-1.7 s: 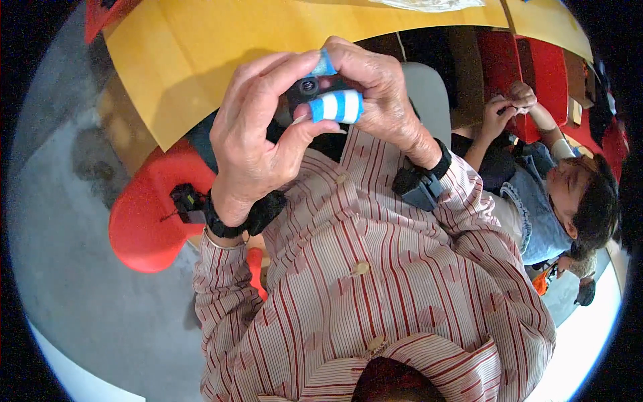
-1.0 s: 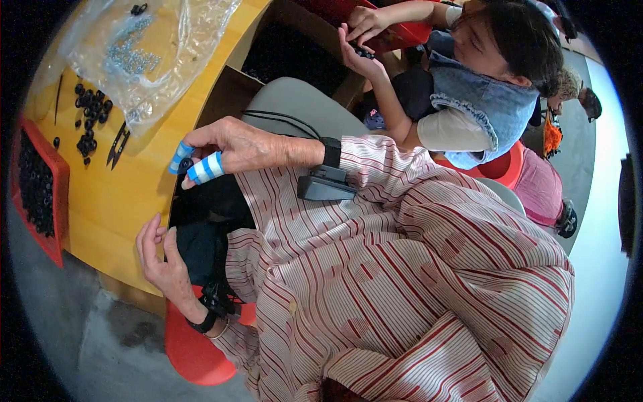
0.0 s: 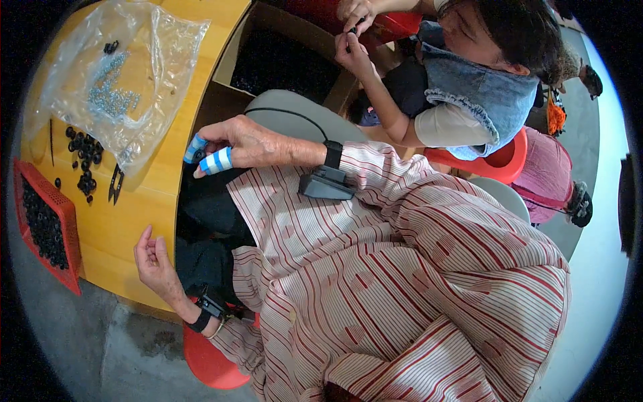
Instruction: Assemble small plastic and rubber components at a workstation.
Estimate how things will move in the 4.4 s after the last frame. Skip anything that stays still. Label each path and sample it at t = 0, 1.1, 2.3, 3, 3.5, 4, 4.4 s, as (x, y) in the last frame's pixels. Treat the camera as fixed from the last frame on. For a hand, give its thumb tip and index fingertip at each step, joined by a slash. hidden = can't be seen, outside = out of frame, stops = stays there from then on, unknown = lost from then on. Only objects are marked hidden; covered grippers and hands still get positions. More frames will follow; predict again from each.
black round plastic assembly: (199, 157) (244, 94) hidden hidden hidden hidden hidden
left hand: (157, 239)/(149, 228) (158, 234)/(149, 226) (161, 238)/(151, 230) (170, 230)/(160, 222) (156, 220)/(149, 215) (114, 181)/(104, 178) (114, 169)/(99, 165)
right hand: (202, 178)/(191, 161) (238, 105)/(240, 94) (264, 82)/(271, 66) (293, 69)/(300, 52) (279, 86)/(269, 74) (276, 92)/(267, 83) (275, 93)/(270, 83)

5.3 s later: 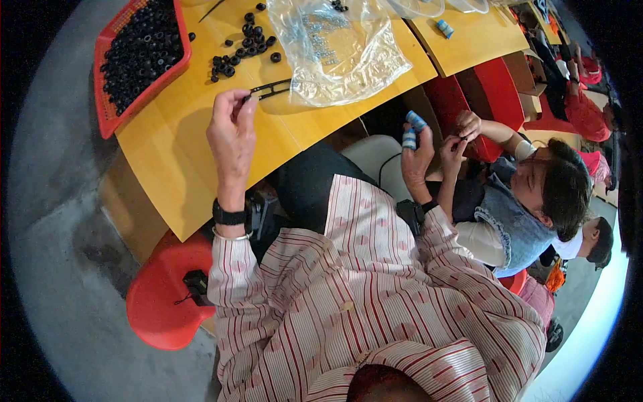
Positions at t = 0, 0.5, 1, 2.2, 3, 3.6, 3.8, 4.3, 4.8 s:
small black plastic socket: (246, 98) (260, 120) (261, 119) (255, 117) (264, 114) (269, 114) (262, 108) (245, 99) (235, 107)
tiny silver metal insert: hidden hidden hidden hidden (278, 100) (262, 99) (257, 99) (246, 98) (236, 106)
left hand: (252, 99)/(246, 95) (268, 122)/(258, 114) (268, 121)/(259, 113) (262, 120)/(253, 108) (271, 119)/(260, 109) (271, 117)/(266, 106) (268, 112)/(260, 99) (249, 104)/(244, 90) (238, 109)/(228, 98)
right hand: (407, 128)/(409, 117) (356, 61)/(350, 44) (351, 56)/(348, 44) (365, 41)/(360, 29) (287, 97)/(281, 79) (275, 108)/(269, 88) (274, 101)/(272, 82) (338, 69)/(340, 50) (328, 83)/(336, 62)

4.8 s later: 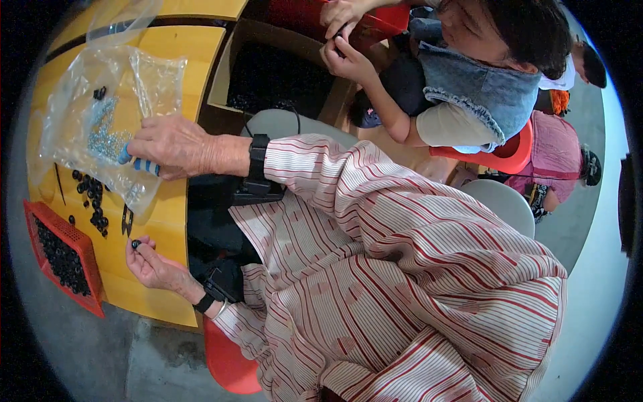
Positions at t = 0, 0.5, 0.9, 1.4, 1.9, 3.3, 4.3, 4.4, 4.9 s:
small black plastic socket: (136, 244) (129, 244) (130, 254) (130, 252) (131, 250) (131, 248) (138, 243) (146, 247) (141, 219)
left hand: (137, 246)/(128, 242) (134, 253)/(123, 246) (130, 263)/(123, 252) (131, 260)/(123, 249) (135, 252)/(123, 248) (134, 250)/(126, 244) (141, 248)/(131, 243) (153, 247)/(141, 241) (148, 219)/(140, 214)
right hand: (154, 169)/(137, 157) (151, 177)/(131, 160) (143, 183)/(130, 167) (144, 186)/(130, 165) (147, 182)/(130, 165) (151, 175)/(133, 161) (151, 173)/(133, 165) (168, 168)/(143, 165) (153, 135)/(138, 132)

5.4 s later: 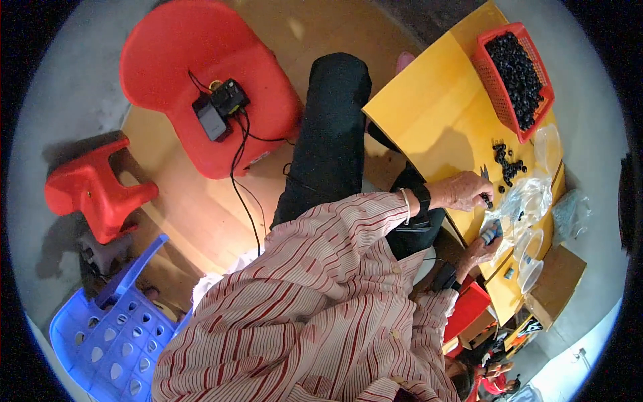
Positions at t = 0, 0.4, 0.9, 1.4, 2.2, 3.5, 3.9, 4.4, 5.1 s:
small black plastic socket: (486, 198) (485, 199) (483, 200) (477, 187) (472, 178) (474, 188) (473, 182) (475, 166) (478, 175)
tiny silver metal insert: hidden hidden hidden (477, 189) (472, 178) (474, 190) (474, 183) (476, 168) hidden
small black round cap: hidden hidden hidden hidden hidden (495, 146) (488, 146) (479, 179) (478, 179)
left hand: (482, 207)/(489, 200) (484, 212)/(490, 204) (481, 205)/(487, 201) (474, 193)/(481, 188) (470, 180)/(474, 177) (473, 188)/(475, 184) (474, 183)/(476, 181) (475, 165)/(478, 163) (477, 170)/(478, 167)
right hand: (493, 231)/(497, 227) (496, 231)/(499, 225) (485, 231)/(492, 223) (485, 227)/(489, 222) (480, 228)/(488, 223) (495, 162)/(505, 142) (486, 157)/(498, 142) (480, 185)/(493, 174) (473, 195)/(490, 182)

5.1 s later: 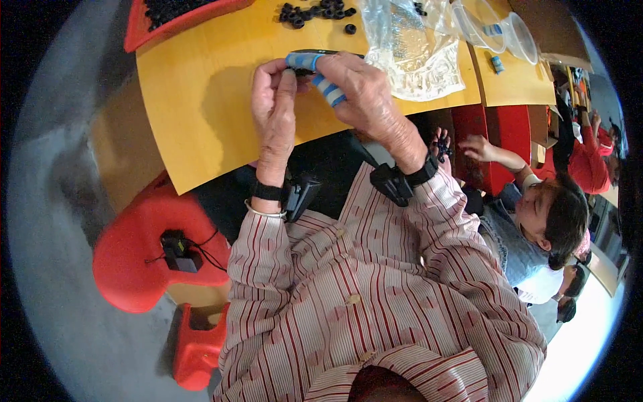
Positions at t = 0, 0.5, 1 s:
small black plastic socket: (299, 71) (292, 69) (285, 67)
small black round cap: (305, 72) (296, 70) (287, 67)
left hand: (292, 70)/(294, 62) (274, 77)/(272, 68) (286, 81)/(275, 65)
right hand: (328, 86)/(311, 61) (300, 109)/(293, 79) (295, 112)/(295, 97)

